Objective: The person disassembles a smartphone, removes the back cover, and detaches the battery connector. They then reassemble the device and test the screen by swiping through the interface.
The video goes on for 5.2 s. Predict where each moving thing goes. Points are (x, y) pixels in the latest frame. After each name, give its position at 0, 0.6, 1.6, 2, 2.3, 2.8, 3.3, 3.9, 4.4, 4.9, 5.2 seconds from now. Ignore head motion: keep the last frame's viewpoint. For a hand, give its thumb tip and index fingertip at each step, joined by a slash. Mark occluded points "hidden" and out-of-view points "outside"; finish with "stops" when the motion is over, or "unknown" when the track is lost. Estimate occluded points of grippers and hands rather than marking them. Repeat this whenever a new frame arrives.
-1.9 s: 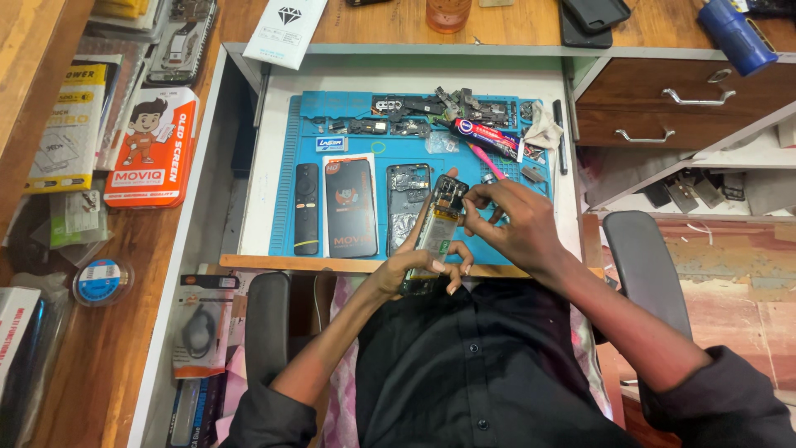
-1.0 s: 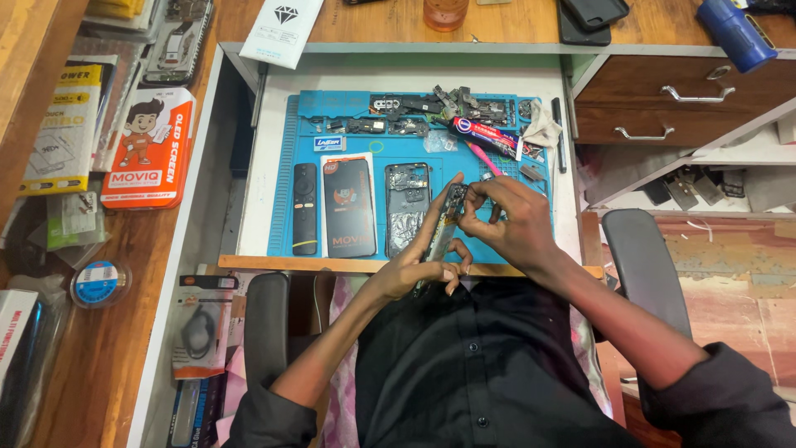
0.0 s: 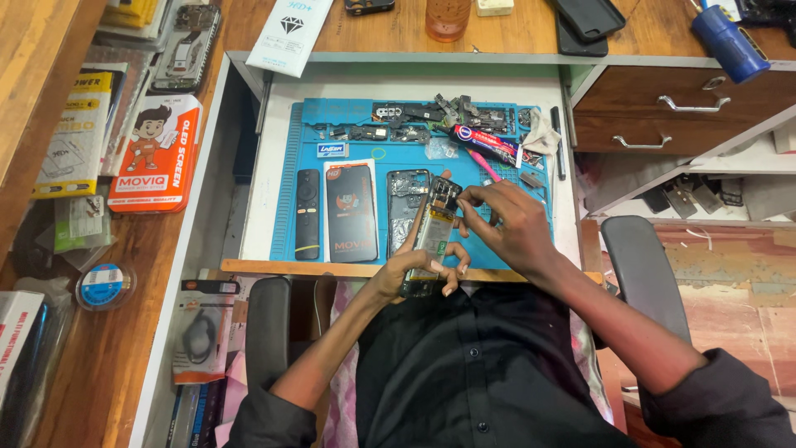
left hand: (435, 268)/(446, 193) (430, 263)/(451, 202) (425, 261)/(459, 215) (426, 263)/(458, 213) (425, 263)/(459, 219) (422, 262)/(464, 223) (415, 259)/(462, 225) (419, 263)/(455, 198) (426, 273)/(455, 196) (425, 270)/(453, 197) (421, 266)/(461, 213)

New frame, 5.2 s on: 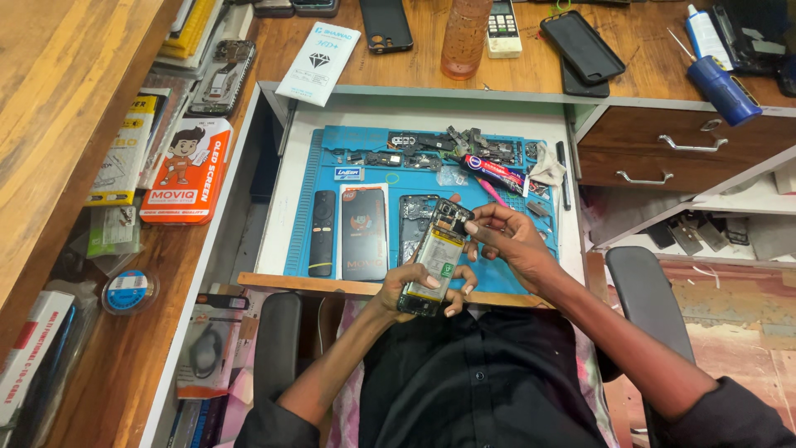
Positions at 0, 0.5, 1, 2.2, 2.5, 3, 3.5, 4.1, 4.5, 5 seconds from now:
smartphone with back cover removed: (435, 256) (433, 255) (421, 242) (415, 242) (417, 244) (407, 239) stops
left hand: (430, 281)/(469, 232) (429, 277)/(466, 236) (423, 253)/(447, 233) (410, 248)/(440, 207) (415, 255)/(428, 193) (407, 245)/(436, 219) (407, 245)/(431, 214) stops
right hand: (471, 228)/(469, 223) (472, 230)/(466, 217) (467, 248)/(464, 238) (449, 278)/(462, 269) (451, 277)/(457, 265) (464, 256)/(455, 247) (473, 254)/(471, 255) (465, 257)/(466, 256) (461, 257)/(466, 255) (459, 261)/(469, 263)

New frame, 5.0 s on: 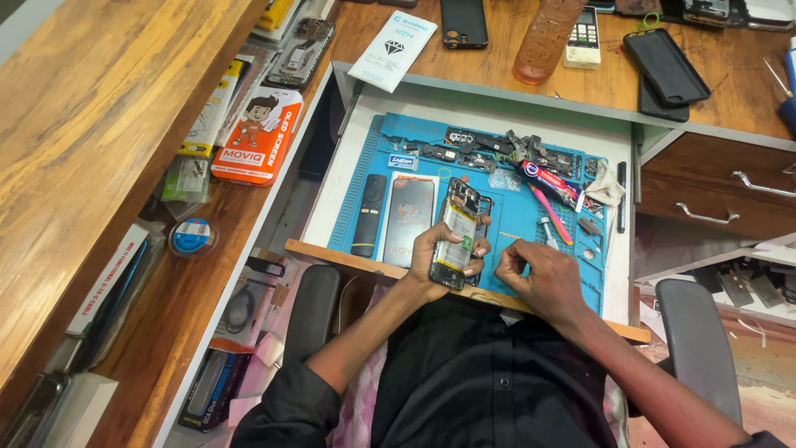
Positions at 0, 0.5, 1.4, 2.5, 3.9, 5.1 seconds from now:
smartphone with back cover removed: (455, 234) (455, 233) (454, 233) (454, 234) (455, 234) (488, 250)
left hand: (454, 237)/(480, 212) (456, 235)/(485, 218) (455, 235)/(481, 213) (455, 236)/(481, 215) (455, 235)/(481, 215) (505, 229)/(473, 177)
right hand: (502, 260)/(512, 263) (506, 255)/(509, 239) (516, 257)/(510, 248) (529, 266)/(514, 268) (521, 258)/(509, 252) (494, 256)/(483, 245)

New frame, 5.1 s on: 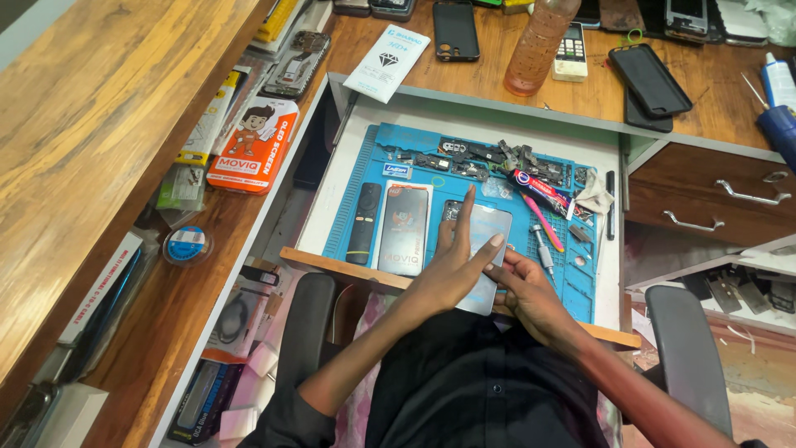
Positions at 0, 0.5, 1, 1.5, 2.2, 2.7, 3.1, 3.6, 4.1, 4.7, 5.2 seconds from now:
yellow and white screen packet: (209, 118) (209, 118) (233, 89) hidden hidden hidden hidden (234, 79) (240, 77) (236, 81) (230, 87)
left hand: (499, 238)/(467, 188) (241, 134)/(212, 133) (239, 121)/(200, 93) (228, 99)/(202, 93) (221, 102)/(230, 92) (239, 117)/(226, 93) (217, 101)/(224, 93) (239, 111)/(244, 99) (251, 113)/(243, 68) (244, 105)/(217, 76) (375, 145)/(365, 150)

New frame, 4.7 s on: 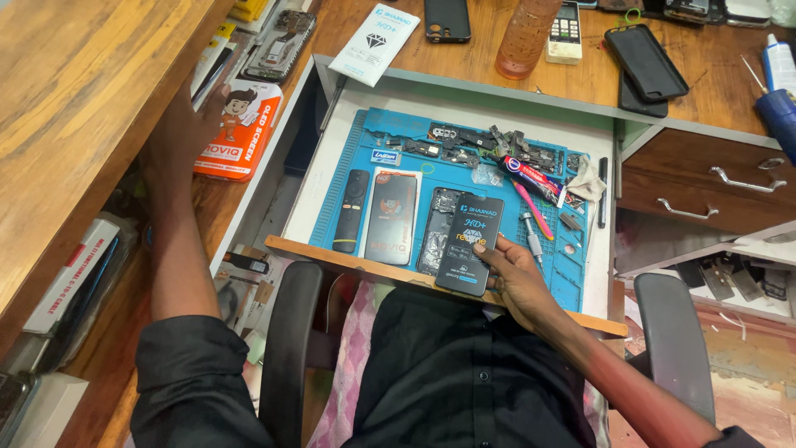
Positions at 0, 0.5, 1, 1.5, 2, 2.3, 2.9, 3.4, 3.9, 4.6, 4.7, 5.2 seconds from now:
smartphone with back cover removed: (470, 244) (472, 242) (504, 226) (497, 229) (493, 231) stops
left hand: (224, 89)/(195, 58) (359, 132)/(349, 137) (488, 206)/(464, 158) (501, 225)/(473, 169) (495, 222)/(483, 176) (496, 224)/(492, 182) (496, 225)/(500, 192) (497, 226)/(503, 198) (494, 225)/(501, 192) (459, 208)/(476, 198) stops
right hand: (479, 247)/(466, 240) (480, 245)/(466, 240) (511, 230)/(499, 218) (506, 235)/(493, 223) (501, 236)/(488, 227) (501, 237)/(488, 228) (499, 238)/(486, 229) (499, 238)/(487, 228) (497, 237)/(485, 230) (492, 238)/(482, 220) stops

